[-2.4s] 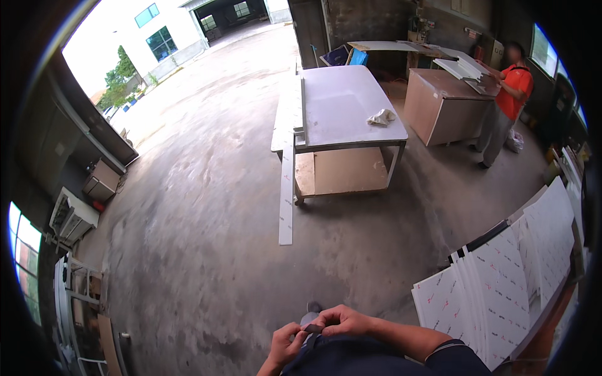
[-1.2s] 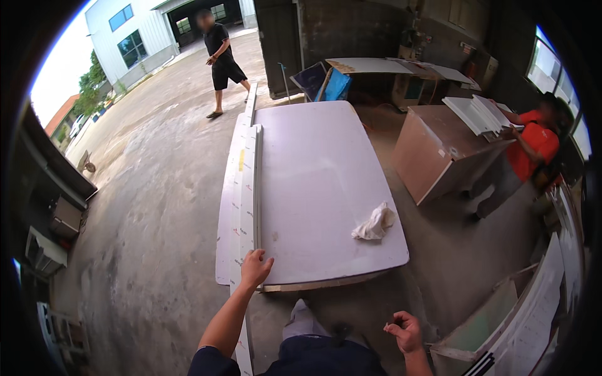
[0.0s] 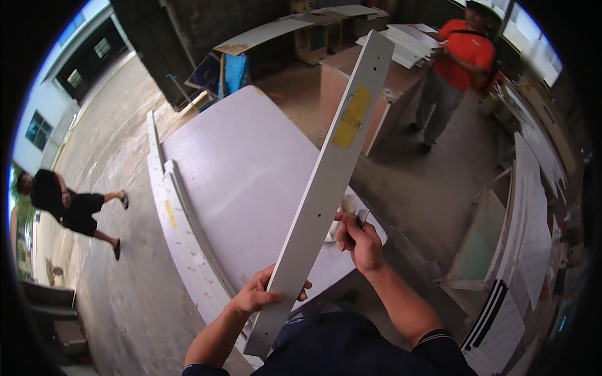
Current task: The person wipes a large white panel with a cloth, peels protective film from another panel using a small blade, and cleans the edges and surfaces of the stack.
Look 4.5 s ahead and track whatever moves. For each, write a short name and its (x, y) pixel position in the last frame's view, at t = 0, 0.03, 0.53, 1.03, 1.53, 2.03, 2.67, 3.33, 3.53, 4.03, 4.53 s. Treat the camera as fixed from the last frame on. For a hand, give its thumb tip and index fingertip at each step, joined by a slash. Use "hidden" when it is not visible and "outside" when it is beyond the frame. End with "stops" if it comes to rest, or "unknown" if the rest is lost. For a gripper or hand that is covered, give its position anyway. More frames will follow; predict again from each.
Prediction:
small metal blade: (362, 217) (376, 213) (507, 284) (513, 309) (509, 314) (467, 245) (425, 267) (511, 324) (504, 328) (417, 318) (448, 295)
narrow white board with yellow label: (320, 193) (350, 193) (531, 272) (541, 286) (540, 293) (438, 263) (215, 230) (224, 215) (235, 220) stops
left hand: (278, 300)/(298, 273) (287, 304)/(308, 278) (373, 309)/(388, 303) (389, 295)/(393, 283) (386, 293)/(393, 279) (357, 315)/(370, 287) (231, 251)/(216, 243) (243, 232)/(232, 221) (278, 245)/(275, 224) (368, 279)/(368, 267) (387, 247)/(387, 241)
right hand: (357, 215)/(336, 221) (374, 211)/(351, 215) (500, 272)/(493, 267) (511, 293)/(504, 292) (507, 299)/(500, 297) (458, 240)/(448, 239) (415, 265)/(409, 262) (505, 322)/(511, 326) (495, 322)/(500, 324) (411, 319)/(411, 316) (442, 295)/(443, 292)

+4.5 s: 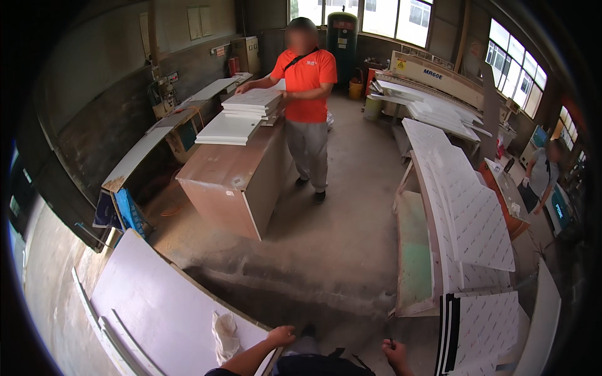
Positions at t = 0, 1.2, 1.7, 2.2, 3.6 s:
small metal blade: (391, 342) (353, 326) (528, 369) (475, 315) (344, 313)
left hand: (294, 337)/(294, 329) (254, 234)/(252, 233) (344, 267)/(352, 259) (335, 317)/(335, 309) outside
right hand: (383, 347)/(384, 342) (367, 332)/(368, 329) (510, 352)/(522, 348) (475, 320)/(474, 320) (337, 322)/(334, 319)

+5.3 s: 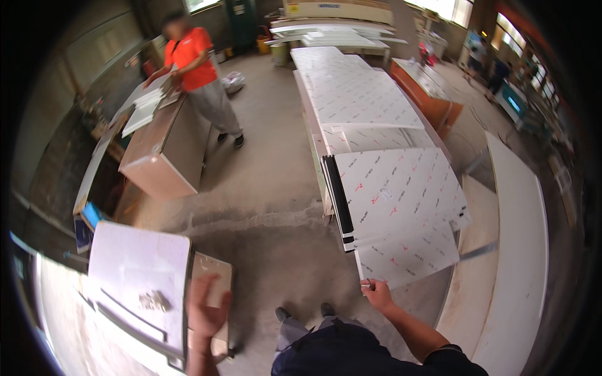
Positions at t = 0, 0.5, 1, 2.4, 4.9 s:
small metal blade: (367, 285) (359, 295) hidden hidden hidden
right hand: (365, 287)/(363, 282) (351, 297)/(348, 293) (370, 322)/(368, 319) (388, 287)/(382, 284) (459, 321)/(459, 319)

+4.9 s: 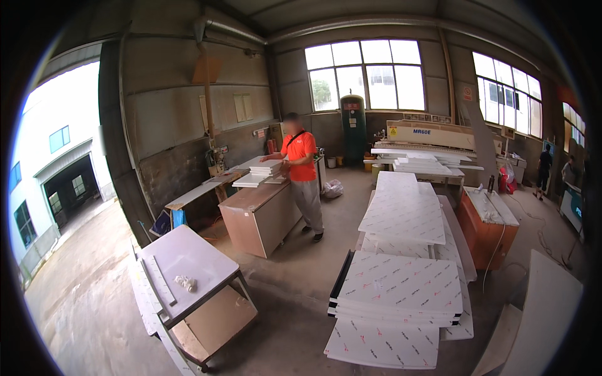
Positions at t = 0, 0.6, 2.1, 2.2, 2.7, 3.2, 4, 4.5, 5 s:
small metal blade: hidden hidden hidden hidden (506, 365) (523, 361) hidden hidden (451, 216)
left hand: outside outside (392, 333)/(388, 316) (393, 336)/(388, 318) (419, 362)/(415, 348) (457, 344)/(450, 339) (492, 299)/(486, 302) (481, 269)/(475, 270) (465, 261)/(459, 266)
right hand: outside outside outside outside (502, 369)/(502, 372) (519, 364)/(517, 368) (516, 289)/(515, 289) (501, 260)/(499, 264) (449, 218)/(448, 215)

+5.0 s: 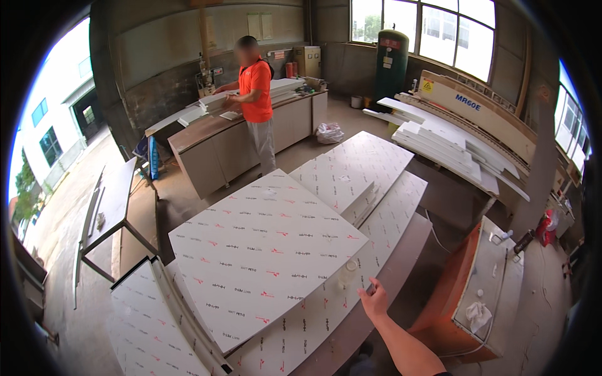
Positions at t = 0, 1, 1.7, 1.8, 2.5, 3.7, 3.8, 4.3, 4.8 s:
small metal blade: (371, 289) (388, 251) (422, 229) (423, 230) (351, 230) (395, 273) stops
clear plastic bottle: (348, 274) (370, 262) (412, 237) stops
white wiping cloth: (478, 315) (478, 315) (478, 315) (478, 315) (478, 315) (478, 315) (478, 315) (472, 316) (442, 216)
large white panel with printed film: (259, 252) (259, 252) (259, 252) (259, 252) (260, 248) (277, 246) stops
left hand: outside (354, 344)/(345, 339) (321, 355)/(311, 355) (314, 354)/(305, 355) (204, 322)/(192, 328) (262, 307)/(258, 309) (282, 311)/(277, 311) outside (355, 372)/(346, 372)
right hand: (360, 291)/(370, 281) (373, 261)/(376, 255) (417, 236)/(421, 231) (418, 237)/(422, 231) (352, 235)/(354, 239) (385, 282)/(392, 283) (386, 284)/(392, 282) (463, 324)/(471, 316) (433, 229)/(433, 216)

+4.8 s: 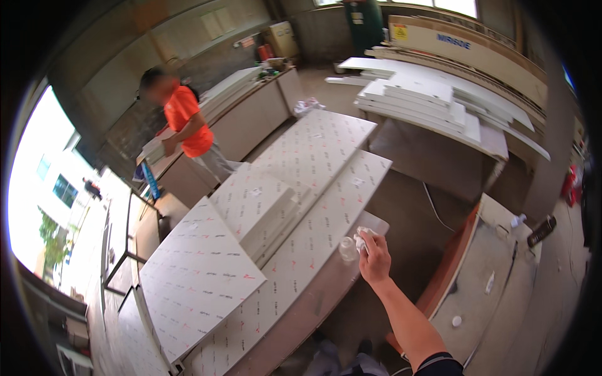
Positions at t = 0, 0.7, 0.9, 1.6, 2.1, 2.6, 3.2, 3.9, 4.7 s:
clear plastic bottle: (348, 249) (349, 258) (348, 260) (355, 239) stops
white wiping cloth: (364, 240) (356, 254) (355, 252) (346, 222) (220, 252) (199, 219) (169, 274) (134, 279) (163, 353)
large white panel with printed film: (196, 277) (196, 277) (196, 277) (196, 277) (196, 277) (201, 283) (194, 282) (191, 286) (183, 291)
left hand: outside outside outside outside (206, 370)/(203, 369) (172, 344)/(177, 352) (172, 344)/(177, 354) (180, 348)/(181, 348) outside/(187, 366)
right hand: (364, 250)/(363, 233) (368, 243)/(366, 243) (366, 242)/(366, 241) (361, 229)/(361, 223) (255, 265)/(249, 255) (209, 228)/(212, 213) (189, 303)/(180, 290) (153, 284)/(149, 273) (185, 371)/(171, 362)

